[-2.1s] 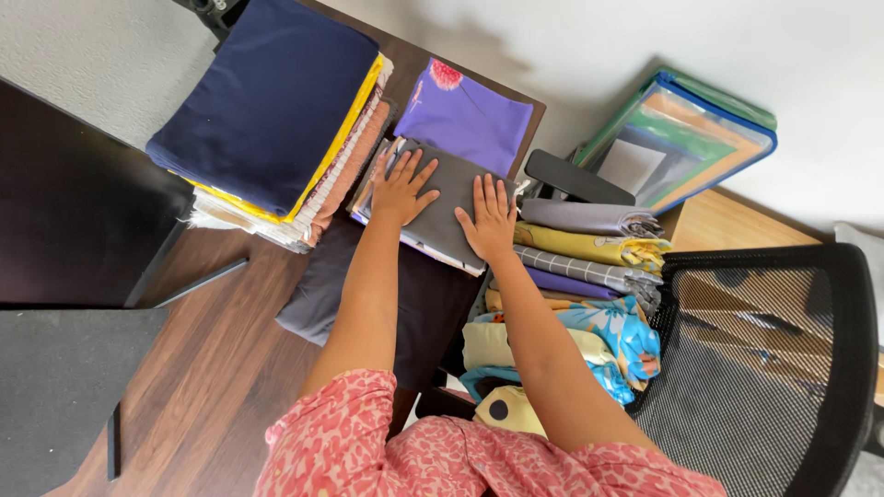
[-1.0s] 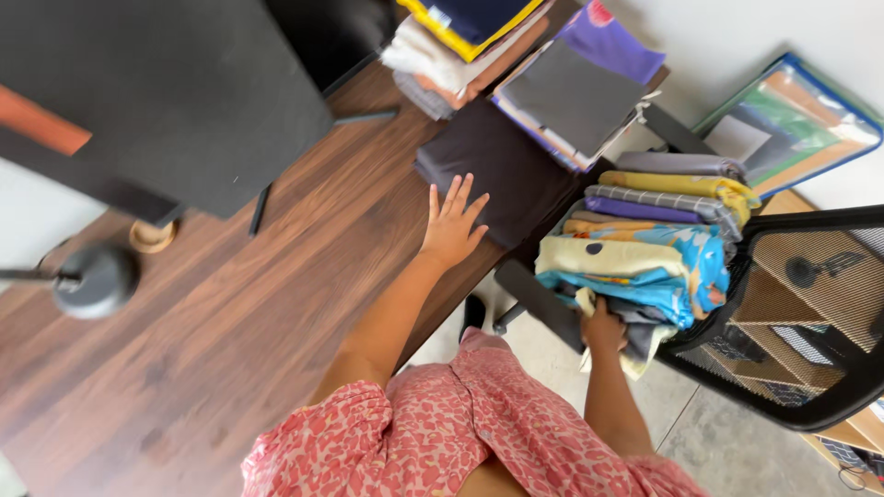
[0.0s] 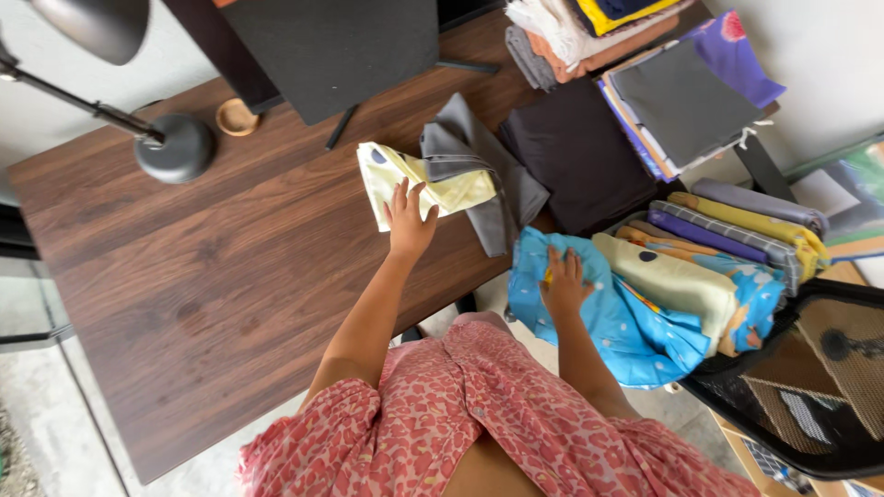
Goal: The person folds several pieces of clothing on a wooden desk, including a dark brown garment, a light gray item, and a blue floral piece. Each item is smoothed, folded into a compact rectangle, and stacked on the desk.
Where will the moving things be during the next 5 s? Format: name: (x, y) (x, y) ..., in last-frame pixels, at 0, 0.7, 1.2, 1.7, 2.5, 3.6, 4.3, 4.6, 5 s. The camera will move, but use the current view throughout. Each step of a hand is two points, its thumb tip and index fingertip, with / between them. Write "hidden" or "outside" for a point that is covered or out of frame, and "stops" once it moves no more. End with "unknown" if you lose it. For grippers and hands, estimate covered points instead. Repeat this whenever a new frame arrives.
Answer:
pale yellow and gray cloth bundle: (453, 177) (505, 203) (501, 189) (522, 29) (505, 55) stops
blue floral ruffled pillowcase: (591, 312) (485, 88) (436, 115) (456, 93) (423, 135) stops
blue floral ruffled pillowcase: (670, 331) (670, 331) (670, 331) (670, 331) (618, 265) (453, 147) (205, 256) (258, 281) (293, 313)
left hand: (436, 209)/(422, 185) (459, 142)/(444, 133) (460, 198)/(447, 171) (491, 79)/(466, 52) (550, 230)/(550, 210) (448, 126)/(410, 95) (39, 299)/(39, 267) (30, 195)/(36, 194) (294, 333)/(227, 322)
right hand: (538, 279)/(553, 243) (556, 77)/(565, 38) (506, 167)/(513, 167) (581, 82)/(586, 72) (630, 268)/(633, 269) (472, 34)/(473, 39) (307, 269)/(300, 250) (304, 299)/(304, 290) (310, 209)/(301, 199)

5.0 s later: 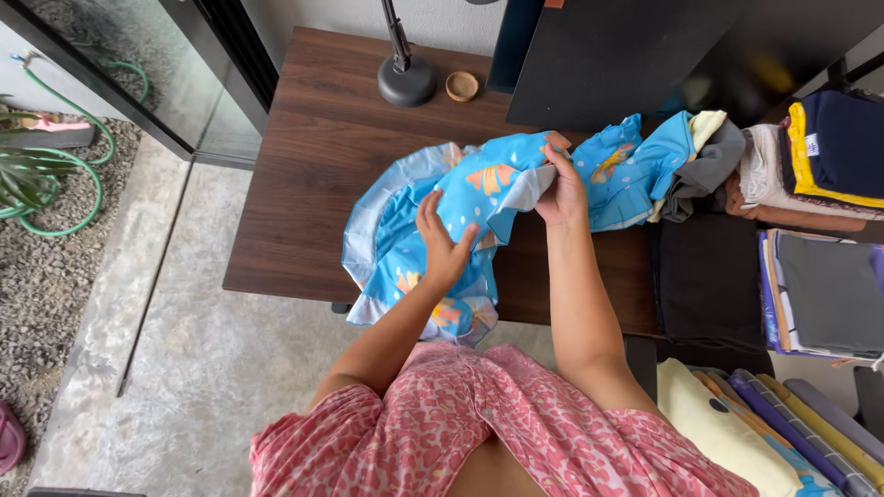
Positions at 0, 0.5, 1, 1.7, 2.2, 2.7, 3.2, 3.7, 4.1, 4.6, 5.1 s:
blue floral ruffled pillowcase: (442, 228) (463, 230) (406, 326) outside (342, 413) (274, 446) (278, 449) (326, 462) (353, 474) (365, 486) (307, 486)
left hand: (486, 225)/(447, 185) (494, 213)/(493, 220) (307, 293)/(320, 282) (301, 494)/(292, 475) (372, 443)/(345, 438) outside outside outside outside outside outside
right hand: (548, 149)/(536, 141) (482, 147)/(486, 179) (365, 314)/(348, 262) (253, 436)/(228, 444) (234, 222)/(212, 219) (263, 210)/(249, 203) (273, 201)/(257, 206) (327, 263)/(310, 251) (349, 226)/(340, 216) (345, 251)/(331, 242) (411, 336)/(392, 328)

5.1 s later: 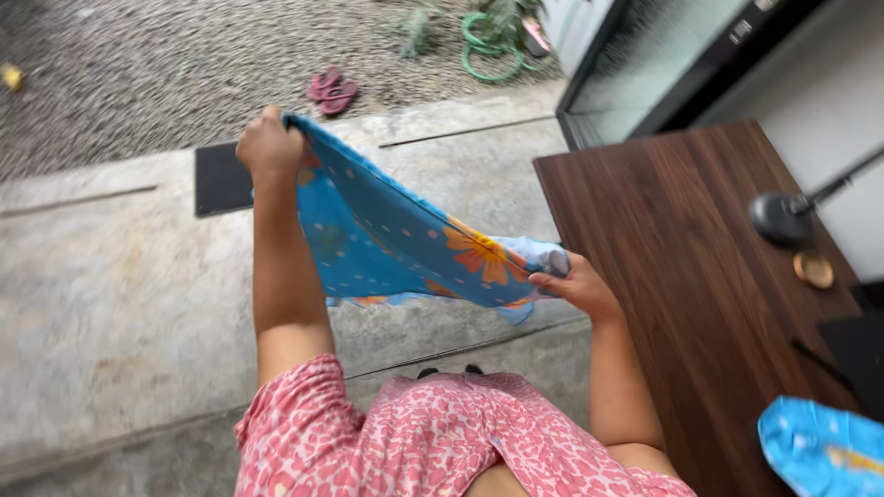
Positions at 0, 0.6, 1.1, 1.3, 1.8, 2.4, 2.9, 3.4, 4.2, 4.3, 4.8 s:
blue floral ruffled pillowcase: (401, 242) (585, 191) (602, 252) (592, 245) (612, 218) (627, 192) (666, 187) (701, 178) (718, 210) (721, 198) (681, 203)
left hand: (288, 129)/(277, 121) (783, 229)/(825, 170) (497, 220)/(469, 223) (491, 237)/(505, 263) (474, 143)/(464, 139) (699, 131)/(694, 135) (715, 164)/(738, 155) (698, 147)/(711, 105) (635, 134)/(639, 129) (650, 90)/(652, 77) (631, 93)/(639, 87)
right hand: (535, 278)/(531, 263) (631, 350)/(643, 339) (661, 381)/(703, 397) (693, 358)/(708, 353) (759, 290)/(771, 287) (741, 212)/(754, 196) (752, 166)/(763, 163) (833, 156)/(830, 169) outside outside (868, 321)/outside

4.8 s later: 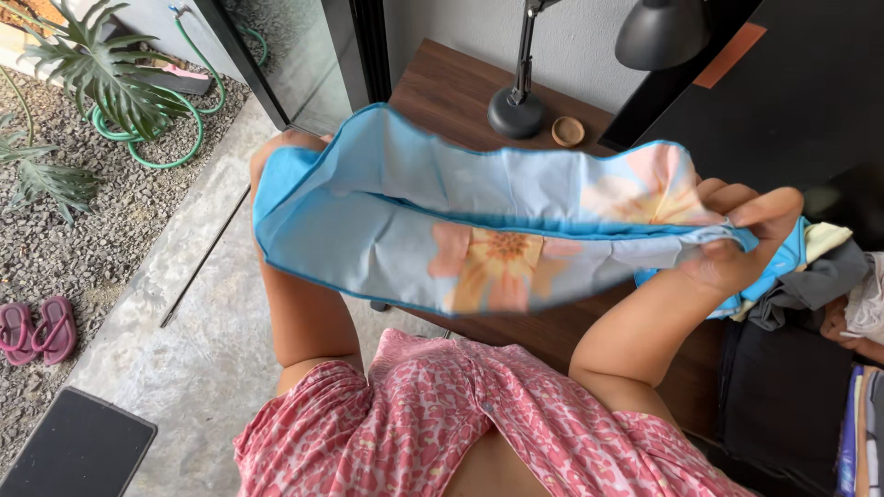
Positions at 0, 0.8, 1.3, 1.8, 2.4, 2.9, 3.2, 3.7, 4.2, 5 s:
blue floral ruffled pillowcase: (483, 221) (466, 186) (453, 222) (452, 212) (450, 210) (446, 203) (437, 200) (436, 212) (474, 206) (492, 229)
left hand: (348, 137)/(349, 123) (351, 231)/(367, 221) (367, 232)/(373, 233) (384, 211)/(376, 211) (424, 204)/(428, 202) (379, 204)/(368, 210) (361, 216)/(358, 227) (367, 267)/(362, 278) (523, 275)/(526, 240) (475, 257)/(470, 226)
right hand: (703, 233)/(719, 219) (585, 251)/(606, 242) (542, 251)/(547, 247) (445, 254)/(448, 227) (489, 217)/(493, 170) (465, 206)/(473, 176) (432, 256)/(440, 228) (435, 263)/(430, 236) (556, 254)/(517, 239) (544, 260)/(544, 250)

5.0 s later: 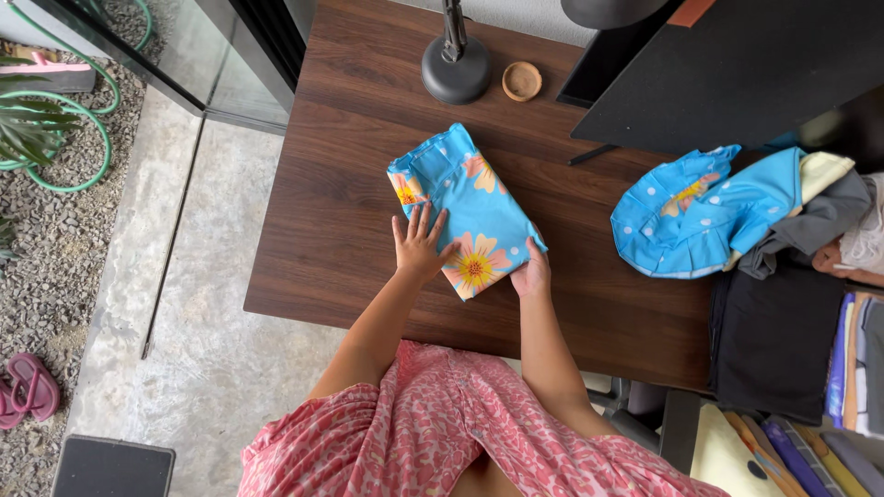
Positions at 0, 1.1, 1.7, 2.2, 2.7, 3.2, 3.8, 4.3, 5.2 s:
blue floral ruffled pillowcase: (698, 211) (698, 211) (698, 211) (698, 211) (698, 211) (698, 211) (698, 211) (734, 184) (673, 224)
blue floral ruffled pillowcase: (467, 211) (572, 275) outside outside outside outside outside stops
left hand: (454, 244)/(442, 210) (537, 240)/(547, 230) outside outside outside outside outside (864, 262)/outside (781, 205)/(793, 206)
right hand: (529, 233)/(526, 219) (625, 330)/(656, 314) outside outside outside outside outside outside (869, 237)/(822, 196)

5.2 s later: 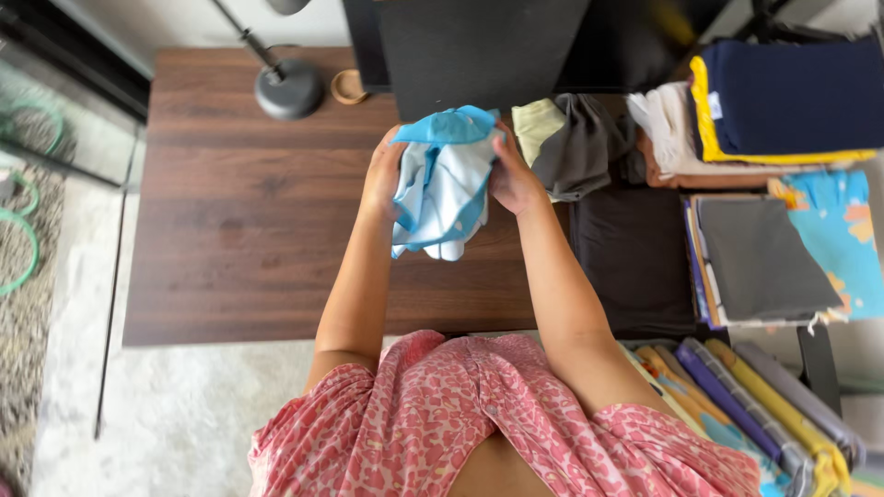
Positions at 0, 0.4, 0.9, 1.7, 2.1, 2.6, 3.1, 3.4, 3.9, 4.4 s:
blue floral ruffled pillowcase: (445, 179) (381, 206) (337, 203) (314, 209) (337, 203) (350, 211) (340, 207) (356, 226) (345, 222) (308, 231)
left hand: (402, 131)/(416, 131) (323, 199)/(333, 188) (71, 200)/(93, 191) outside (159, 113)/(100, 81) (228, 292)/(191, 296) (182, 243)/(181, 228) (194, 284)/(180, 280) (152, 299)/(142, 302) (172, 255)/(167, 244)
right hand: (501, 140)/(493, 120) (379, 232)/(385, 214) (504, 131)/(505, 123) (584, 158)/(594, 167) (466, 128)/(486, 93) (454, 274)/(473, 275) (445, 236)/(459, 228) (500, 309)/(536, 324) (494, 289)/(522, 289) (378, 275)/(368, 256)

